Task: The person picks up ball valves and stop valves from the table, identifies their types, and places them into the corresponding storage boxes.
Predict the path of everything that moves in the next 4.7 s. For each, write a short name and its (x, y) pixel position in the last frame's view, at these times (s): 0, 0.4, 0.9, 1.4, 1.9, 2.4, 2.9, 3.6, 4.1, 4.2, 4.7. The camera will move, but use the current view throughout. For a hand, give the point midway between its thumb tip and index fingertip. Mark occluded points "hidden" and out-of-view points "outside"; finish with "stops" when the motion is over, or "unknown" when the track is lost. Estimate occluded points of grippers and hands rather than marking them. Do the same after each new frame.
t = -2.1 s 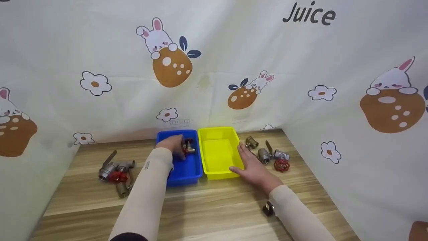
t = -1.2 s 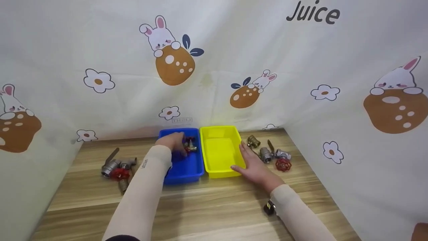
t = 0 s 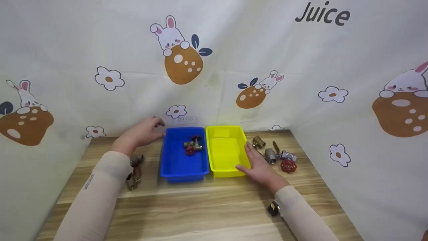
silver stop valve with red handwheel: (135, 163) (135, 163) (135, 163) (135, 163) (135, 163) (133, 163) (134, 163) (135, 162) (136, 161) (136, 159) (136, 153)
left hand: (162, 132) (152, 136) (142, 145) (137, 153) (129, 162) (130, 165) (130, 165) (136, 164) (137, 163) (138, 161) (139, 154)

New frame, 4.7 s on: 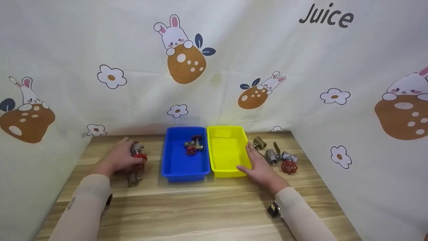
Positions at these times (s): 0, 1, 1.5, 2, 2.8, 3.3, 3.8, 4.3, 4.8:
silver stop valve with red handwheel: (138, 152) (155, 142) (159, 140) (165, 139) (172, 138) (178, 137) (180, 136) stops
left hand: (140, 153) (157, 144) (163, 142) (168, 141) (174, 139) (179, 138) (182, 137) stops

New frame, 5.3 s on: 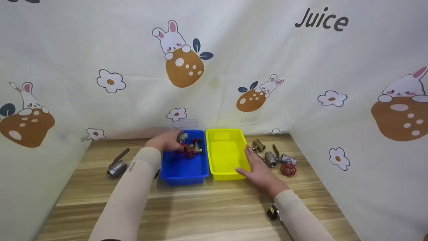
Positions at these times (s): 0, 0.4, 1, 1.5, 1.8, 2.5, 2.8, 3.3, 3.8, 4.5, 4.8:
silver stop valve with red handwheel: (183, 142) (183, 143) (184, 145) (184, 146) (184, 146) (183, 147) (182, 148) (181, 149) stops
left hand: (181, 142) (181, 145) (181, 146) (181, 146) (179, 145) (179, 147) (180, 147) (181, 145) (179, 142) (166, 142) (162, 144)

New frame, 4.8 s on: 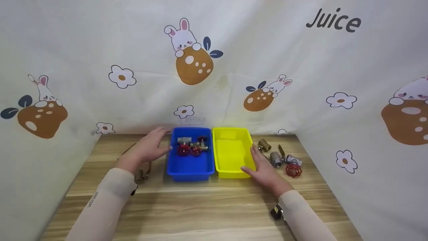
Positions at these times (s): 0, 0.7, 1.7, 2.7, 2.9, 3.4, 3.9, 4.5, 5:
left hand: (169, 140) (176, 152) (179, 160) unknown
right hand: (244, 159) (244, 159) (244, 159) (245, 158) (250, 155) (272, 154) (287, 163) (284, 165) (284, 166)

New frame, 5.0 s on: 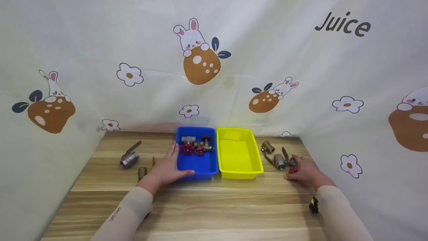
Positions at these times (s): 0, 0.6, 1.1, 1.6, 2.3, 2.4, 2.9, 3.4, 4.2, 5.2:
silver stop valve with red handwheel: (293, 165) (293, 165) (292, 165) (292, 165) (291, 159) (289, 158) (277, 154) (265, 152) (247, 152) (222, 151)
right hand: (287, 168) (287, 168) (287, 168) (288, 167) (284, 161) (283, 160) (271, 155) (259, 154) (239, 153) (214, 152)

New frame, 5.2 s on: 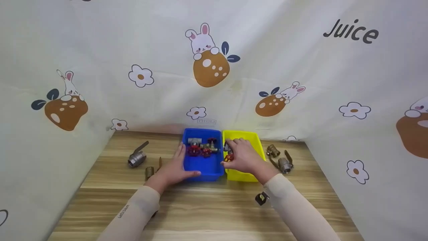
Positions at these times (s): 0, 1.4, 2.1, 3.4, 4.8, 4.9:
silver stop valve with red handwheel: (229, 153) (208, 152) (203, 153) (199, 158) stops
right hand: (220, 153) (201, 154) (196, 155) (192, 161) (192, 164) (192, 165)

